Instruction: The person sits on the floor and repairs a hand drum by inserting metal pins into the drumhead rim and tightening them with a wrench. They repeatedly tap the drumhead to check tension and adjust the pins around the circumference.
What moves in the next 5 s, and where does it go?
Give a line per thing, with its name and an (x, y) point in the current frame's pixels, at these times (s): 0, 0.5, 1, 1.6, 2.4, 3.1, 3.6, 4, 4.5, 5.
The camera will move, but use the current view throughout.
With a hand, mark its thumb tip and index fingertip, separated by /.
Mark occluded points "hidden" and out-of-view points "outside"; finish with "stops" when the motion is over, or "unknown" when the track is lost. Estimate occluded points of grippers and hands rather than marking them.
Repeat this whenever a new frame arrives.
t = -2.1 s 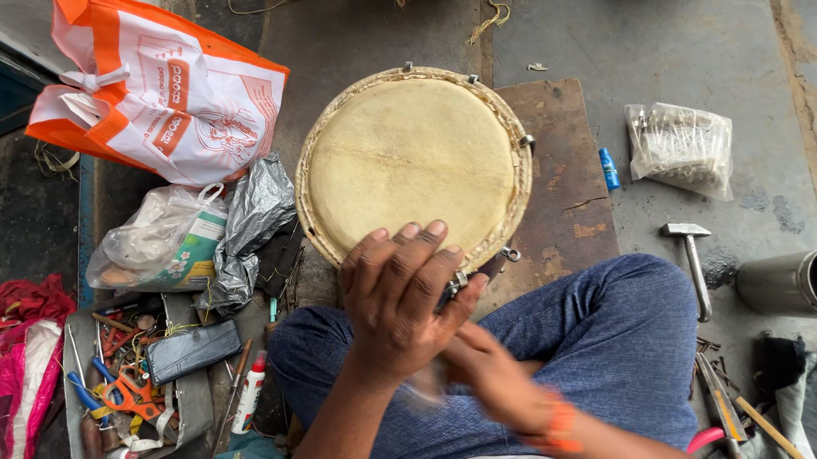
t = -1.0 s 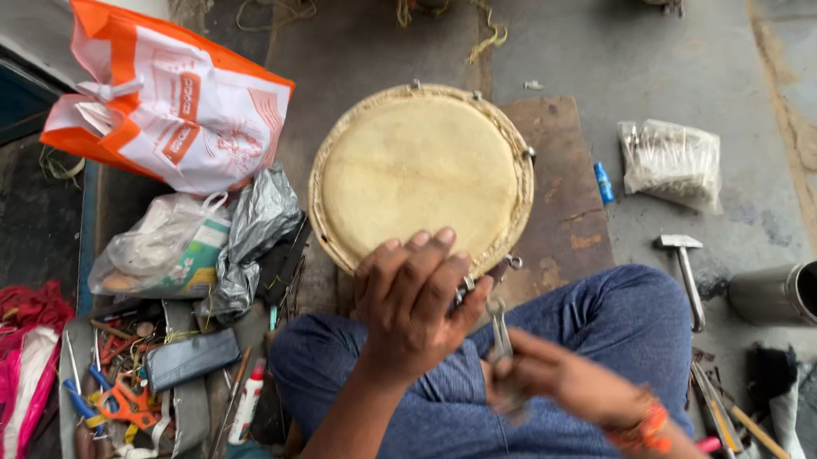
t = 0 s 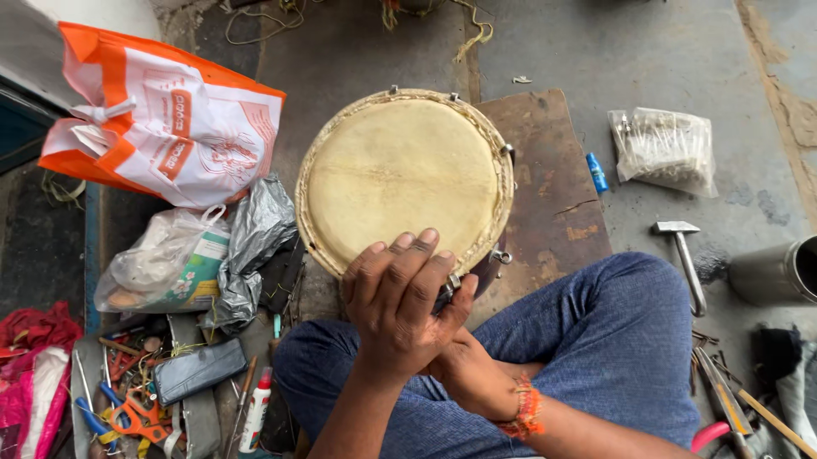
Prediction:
hand drum with cream skin head: (405, 195) (404, 190) (405, 192) (404, 193) (401, 193) (395, 204) (400, 204) (422, 192) (441, 196) (441, 197)
small steel wrench: (510, 346) (507, 368) (470, 362) hidden hidden (514, 362) (518, 353) (439, 384) (461, 397) (434, 385)
left hand: (469, 276)/(447, 261) (477, 274)/(449, 256) (478, 292)/(448, 261) (482, 289)/(448, 260) (477, 284)/(448, 263) (379, 334)/(288, 248) (423, 325)/(369, 219) (446, 304)/(403, 219) (487, 305)/(446, 230) (480, 309)/(444, 238)
right hand: (419, 339)/(403, 337) (509, 376)/(496, 374) (472, 335)/(457, 344) (421, 345)/(406, 345) (416, 350)/(399, 350) (507, 360)/(505, 377) (509, 354)/(506, 369) (434, 391)/(428, 398) (454, 397)/(450, 401) (434, 378)/(420, 374)

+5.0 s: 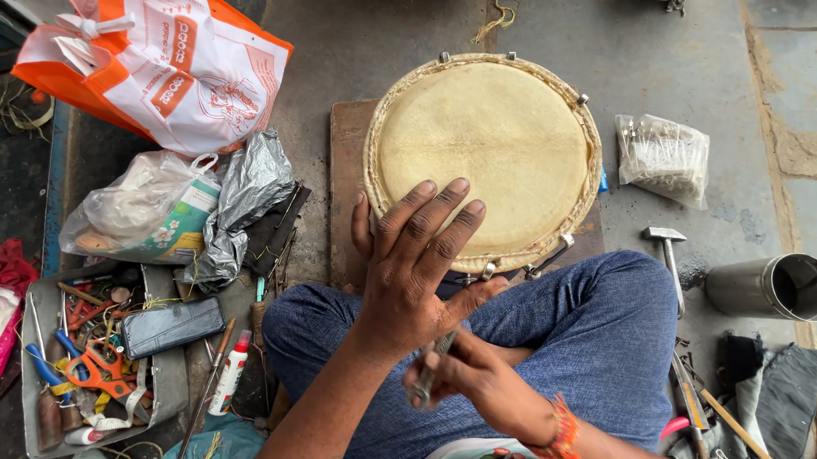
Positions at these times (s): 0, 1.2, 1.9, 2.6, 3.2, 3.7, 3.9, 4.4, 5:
small steel wrench: (434, 361) (415, 363) (411, 365) (407, 368) (499, 375) (488, 363) (519, 331) (479, 348) (428, 369)
left hand: (507, 287)/(481, 211) (501, 291)/(472, 215) (498, 296)/(466, 215) (509, 306)/(472, 221) (515, 306)/(476, 220) (510, 313)/(474, 229) (512, 310)/(474, 229) (509, 295)/(471, 224) (511, 292)/(473, 228)
right hand: (436, 354)/(419, 350) (446, 327)/(427, 319) (418, 316)/(398, 307) (431, 342)/(409, 339) (499, 387)/(486, 388) (486, 350)/(471, 350) (521, 329)/(521, 348) (437, 325)/(414, 308) (436, 358)/(425, 362)

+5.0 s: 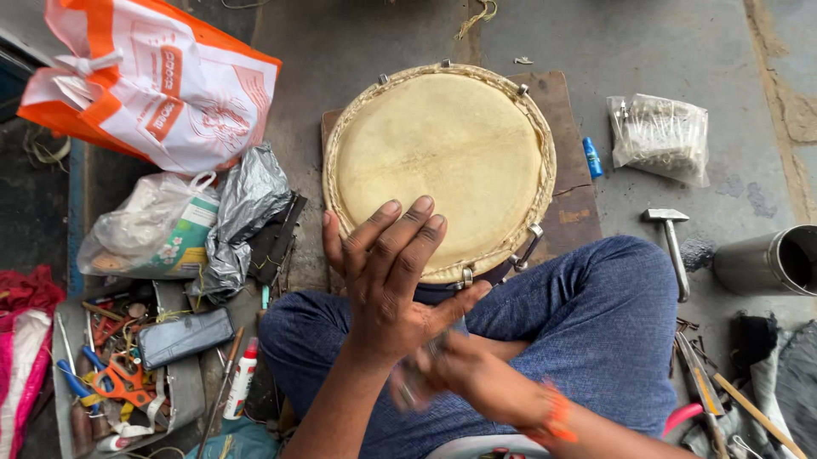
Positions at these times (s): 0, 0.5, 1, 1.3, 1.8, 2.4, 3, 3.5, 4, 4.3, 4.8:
small steel wrench: (421, 367) (541, 312) (524, 317) (513, 320) (494, 343) (467, 376) (547, 376) (627, 319) (542, 310) (537, 288) (591, 247)
left hand: (484, 287)/(439, 227) (482, 282)/(438, 225) (477, 290)/(432, 231) (485, 295)/(440, 236) (480, 294)/(436, 234) (459, 338)/(426, 287) (514, 414)/(490, 415) (490, 339)/(473, 314) (500, 312)/(460, 280) (509, 324)/(464, 276) (478, 282)/(459, 258)
right hand: (427, 356)/(419, 360) (543, 317)/(535, 323) (424, 324)/(399, 318) (525, 324)/(533, 344) (411, 352)/(391, 356) (458, 407)/(454, 418) (522, 412)/(519, 398) (575, 347)/(571, 332) (536, 309)/(507, 256) (536, 300)/(509, 258) (533, 276)/(533, 242)

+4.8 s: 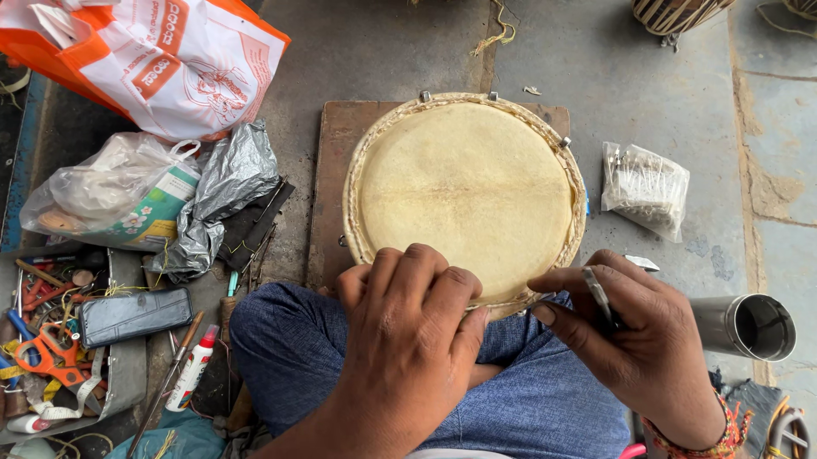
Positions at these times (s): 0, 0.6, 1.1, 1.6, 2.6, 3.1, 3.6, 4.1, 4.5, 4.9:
hand drum with cream skin head: (465, 208) (463, 209) (466, 208) (456, 169) (439, 152) (425, 140) (435, 158) (407, 181) (433, 166) (423, 172)
small steel wrench: (600, 298) (607, 310) (608, 321) (592, 305) (572, 289) (562, 287) (551, 238) (521, 230) (447, 371) hidden
left hand: (485, 316)/(472, 290) (474, 317)/(471, 283) (458, 355)/(452, 242) (442, 263)/(412, 146) (408, 271)/(395, 154) (449, 274)/(404, 141) (433, 251)/(364, 154) (321, 252)/(318, 131) (418, 297)/(396, 183) (466, 288)/(436, 214)
right hand: (537, 317)/(542, 283) (543, 333)/(542, 303) (566, 342)/(561, 326) (556, 326)/(550, 314) (539, 306)/(542, 301) (535, 300)/(531, 285) (543, 248)/(536, 232) (515, 226)/(505, 223) (447, 378)/(435, 359) (398, 329)/(382, 312)

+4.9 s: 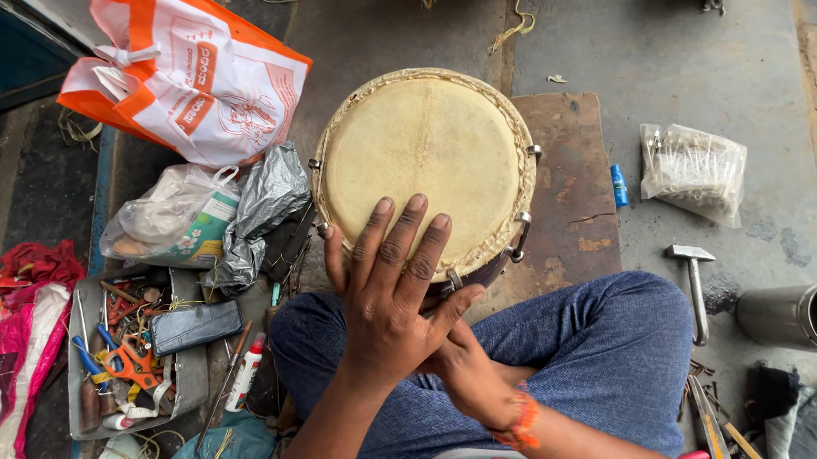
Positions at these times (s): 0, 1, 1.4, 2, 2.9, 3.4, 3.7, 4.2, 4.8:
small steel wrench: hidden hidden (454, 380) (429, 370) (457, 375) (474, 378) (462, 375) (443, 370) (485, 349)
left hand: (478, 291)/(441, 221) (478, 285)/(444, 227) (480, 291)/(444, 235) (477, 284)/(444, 229) (474, 280)/(442, 228) (478, 278)/(446, 228) (473, 281)/(441, 229) (475, 275)/(446, 226) (474, 273)/(448, 224)
right hand: (425, 333)/(410, 317) (417, 340)/(405, 324) (449, 349)/(428, 334) (432, 360)/(417, 352) (424, 329)/(399, 326) (474, 385)/(465, 389) (432, 323)/(408, 308) (448, 374)/(436, 375) (494, 358)/(474, 348)

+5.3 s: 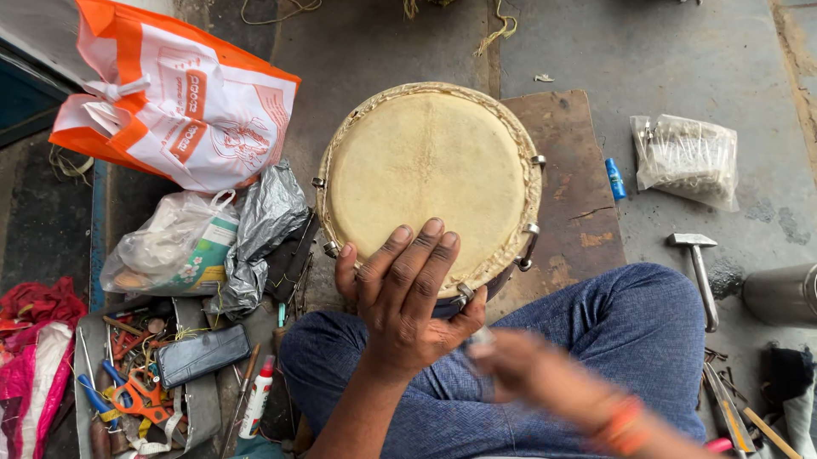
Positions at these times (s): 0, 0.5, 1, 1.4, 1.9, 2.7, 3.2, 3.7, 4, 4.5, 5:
hand drum with cream skin head: (429, 195) (428, 193) (424, 202) (434, 211) (428, 210) (437, 206) (435, 209) (435, 207) (430, 207) (426, 200) (424, 209)
small steel wrench: (488, 351) (496, 338) (504, 326) (488, 394) (491, 379) (449, 389) (502, 390) (531, 329) (493, 394) (527, 317) hidden
left hand: (484, 287)/(454, 240) (486, 282)/(451, 235) (475, 289)/(447, 243) (430, 309)/(417, 257) (501, 291)/(461, 253) (508, 289)/(467, 250) (508, 288)/(467, 253) (509, 293)/(466, 253) (503, 292)/(462, 257) (497, 281)/(454, 249) (488, 293)/(447, 259)
right hand: (492, 350)/(488, 354) (431, 351)/(416, 345) (523, 326)/(513, 338) (486, 401)/(474, 400) (488, 349)/(467, 346) (472, 346)/(452, 327) (508, 395)/(494, 391) (525, 324)/(535, 349) (496, 394)/(478, 392) (544, 323)/(536, 335) (450, 346)/(428, 336)

